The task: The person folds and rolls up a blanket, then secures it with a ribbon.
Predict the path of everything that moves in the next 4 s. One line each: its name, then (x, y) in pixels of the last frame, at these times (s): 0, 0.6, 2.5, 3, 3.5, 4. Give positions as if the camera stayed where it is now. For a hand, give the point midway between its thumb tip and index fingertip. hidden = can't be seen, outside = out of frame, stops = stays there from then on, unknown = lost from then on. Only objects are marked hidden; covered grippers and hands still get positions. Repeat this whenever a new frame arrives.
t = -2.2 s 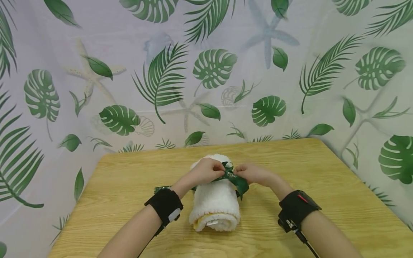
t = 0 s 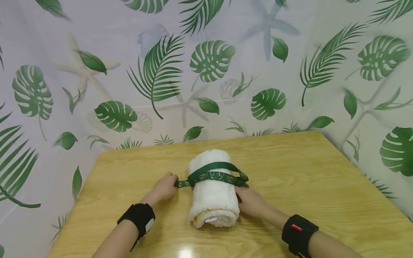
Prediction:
left hand: (187, 180) (175, 181) (156, 171) (199, 178) (191, 173) (176, 178)
right hand: (237, 191) (260, 190) unknown

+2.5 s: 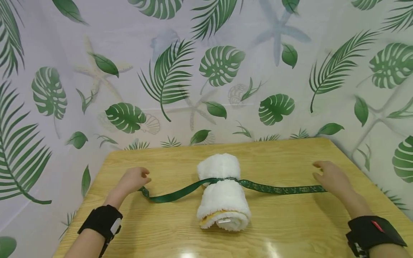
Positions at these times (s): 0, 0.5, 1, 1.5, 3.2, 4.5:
green patterned ribbon: (223, 180) (222, 180) (222, 180) (220, 183) (217, 182) (211, 177)
left hand: (162, 172) (205, 181) (197, 175) (182, 180) (146, 205) (154, 189)

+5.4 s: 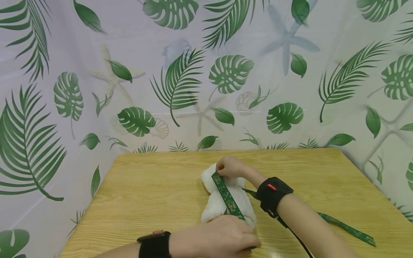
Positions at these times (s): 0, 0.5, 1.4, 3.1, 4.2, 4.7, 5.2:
green patterned ribbon: (227, 193) (231, 199) (233, 200) (239, 195) (239, 192) stops
left hand: (258, 243) (271, 252) (223, 181) (217, 174) (217, 179) stops
right hand: (223, 169) (224, 171) (257, 218) unknown

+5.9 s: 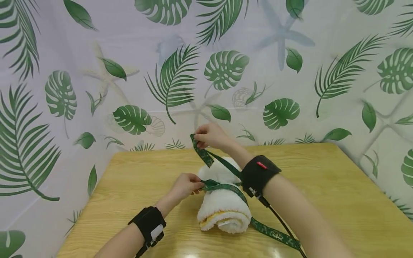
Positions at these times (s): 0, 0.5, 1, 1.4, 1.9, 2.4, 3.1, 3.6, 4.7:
green patterned ribbon: (225, 185) (226, 186) (230, 183) (226, 183) (224, 182) (223, 182) (213, 177) (211, 178) (226, 182)
left hand: (210, 180) (212, 178) (216, 171) (216, 171) (211, 159) (217, 161) (204, 167) (197, 180) (274, 243)
right hand: (202, 136) (212, 146) (224, 169) (220, 172) (222, 178) (224, 178) (219, 176) (220, 172) (224, 168)

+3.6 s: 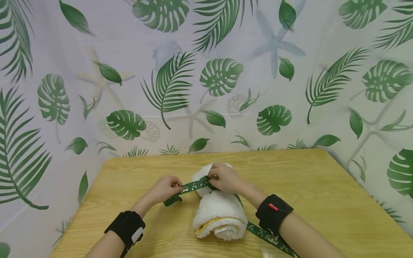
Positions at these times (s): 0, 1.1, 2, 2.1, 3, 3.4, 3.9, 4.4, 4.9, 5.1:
green patterned ribbon: (206, 183) (221, 187) (221, 188) (221, 188) (218, 189) (220, 188) (221, 188) (223, 189) (220, 187) (219, 187)
left hand: (192, 185) (269, 247) unknown
right hand: (215, 177) (219, 173) (218, 174) (218, 173) (215, 174) (234, 173) (237, 197) (247, 186) (231, 178) (229, 178)

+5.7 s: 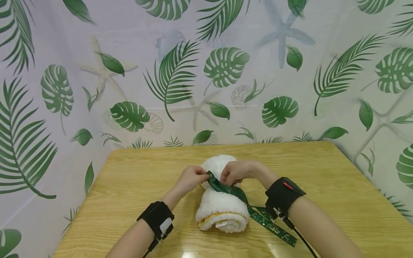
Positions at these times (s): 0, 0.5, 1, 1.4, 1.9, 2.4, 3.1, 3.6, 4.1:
green patterned ribbon: (223, 186) (222, 186) (222, 185) (222, 187) (223, 178) (226, 174) (227, 180) (224, 181) (223, 181)
left hand: (215, 173) (215, 173) (215, 173) (215, 173) (219, 170) (221, 168) (213, 175) (205, 176) (198, 178)
right hand: (230, 180) (233, 179) (230, 176) (232, 178) (233, 171) (238, 167) (250, 173) (252, 176) (255, 178)

